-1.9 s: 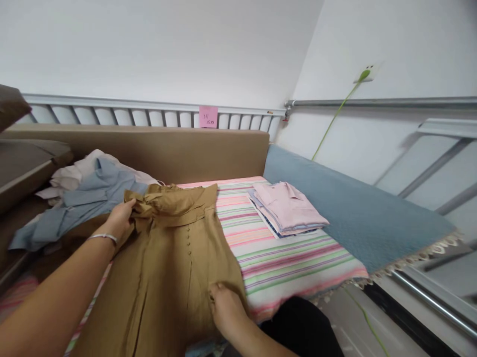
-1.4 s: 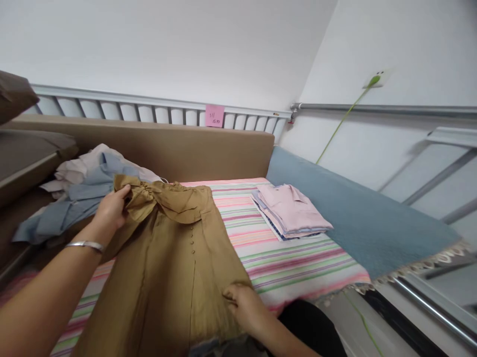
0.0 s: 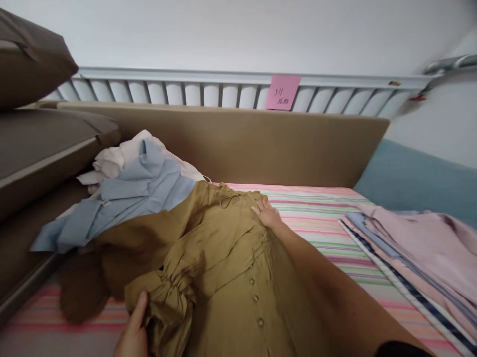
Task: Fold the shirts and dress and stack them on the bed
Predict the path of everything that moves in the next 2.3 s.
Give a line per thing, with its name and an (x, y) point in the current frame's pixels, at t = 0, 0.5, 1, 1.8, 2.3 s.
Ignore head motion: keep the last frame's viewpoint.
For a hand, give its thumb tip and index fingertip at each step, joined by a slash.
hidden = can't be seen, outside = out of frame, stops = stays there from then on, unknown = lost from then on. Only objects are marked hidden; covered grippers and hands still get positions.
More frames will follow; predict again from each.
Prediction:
olive-brown long-sleeved dress: (220, 278) (247, 351) outside outside outside
left hand: (150, 297)/(154, 287) (159, 287)/(159, 275) outside outside outside
right hand: (252, 205)/(257, 200) outside outside outside outside

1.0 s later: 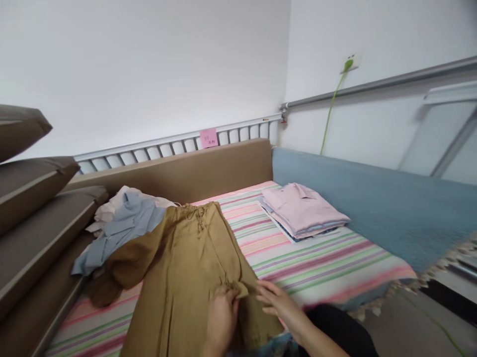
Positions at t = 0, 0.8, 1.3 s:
olive-brown long-sleeved dress: (190, 278) (193, 288) (186, 287)
left hand: (237, 294)/(242, 291) (237, 312)/(238, 295) (242, 325)/(240, 300)
right hand: (261, 286)/(256, 283) (245, 284)/(243, 272) (238, 289)/(234, 270)

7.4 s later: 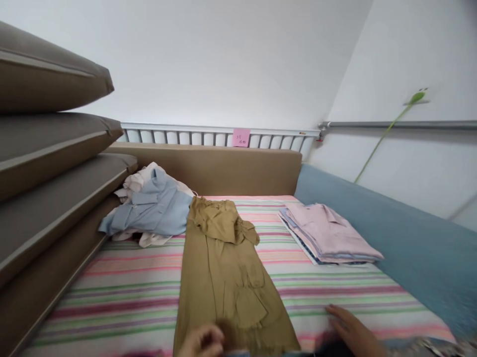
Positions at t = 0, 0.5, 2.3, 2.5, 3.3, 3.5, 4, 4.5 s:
olive-brown long-sleeved dress: (226, 276) (226, 276) (228, 281) (230, 282) (231, 279) (230, 277) (227, 257) (225, 254)
left hand: (210, 324)/(214, 318) (197, 323)/(198, 299) (203, 349)/(193, 356) (200, 352)/outside (225, 346)/(220, 323) (221, 342)/(220, 332) (206, 261)/(203, 255) (210, 266)/(210, 258)
right hand: (332, 318)/(325, 311) (321, 306)/(314, 299) unknown

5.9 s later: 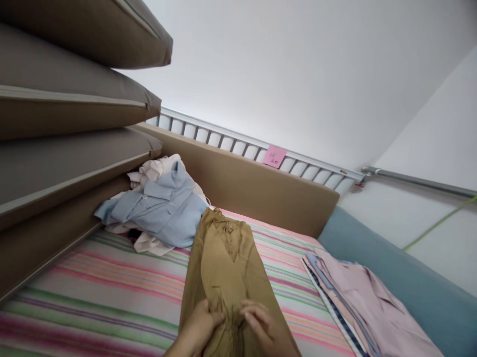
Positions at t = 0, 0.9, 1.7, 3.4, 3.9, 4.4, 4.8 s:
olive-brown long-sleeved dress: (226, 286) (227, 294) (223, 294) outside outside (255, 334) (256, 323)
left hand: (229, 308)/(231, 301) (216, 333)/(217, 323) (215, 338)/(213, 340) outside unknown
right hand: (246, 313)/(241, 316) (252, 296)/(249, 289) (240, 277)/(243, 282) outside outside (294, 302)/(287, 310) (265, 338)/(258, 310)

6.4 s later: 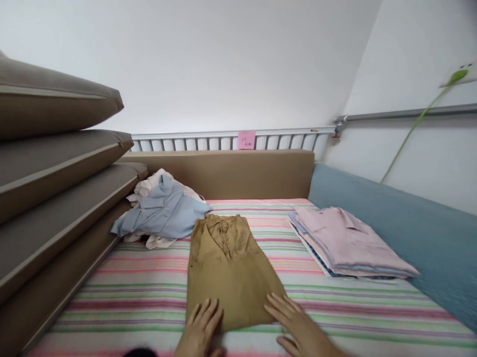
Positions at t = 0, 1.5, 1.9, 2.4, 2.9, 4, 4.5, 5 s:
olive-brown long-sleeved dress: (230, 273) (241, 331) (230, 282) (230, 282) (226, 258) (232, 280) stops
left hand: (212, 344)/(222, 308) outside (195, 250)/(196, 250) (202, 254)/(199, 253) (203, 240)/(202, 238) (198, 270)/(196, 279) (194, 268)/(194, 279) (192, 269)/(191, 277)
right hand: (278, 331)/(264, 303) (340, 356)/outside (259, 241)/(263, 243) (252, 245)/(253, 245) (258, 230)/(257, 227) (261, 296)/(252, 286) (273, 278)/(266, 271) (277, 284)/(271, 273)

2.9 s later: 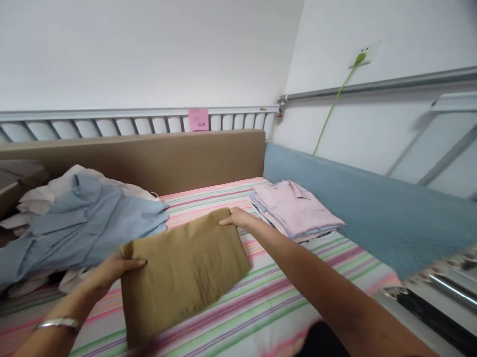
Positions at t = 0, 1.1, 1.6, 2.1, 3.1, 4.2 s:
olive-brown long-sleeved dress: (185, 272) (196, 292) (196, 292) (195, 292) (200, 290) (203, 291)
left hand: (147, 261)/(148, 254) (149, 298)/(147, 311) (144, 296)/(146, 312) (142, 298)/(142, 309) (174, 274)/(168, 259) (144, 353)/(156, 319)
right hand: (220, 224)/(218, 220) (231, 300)/(219, 293) (241, 276)/(233, 270) (246, 276)/(238, 266) (214, 261)/(215, 245) (164, 339)/(156, 342)

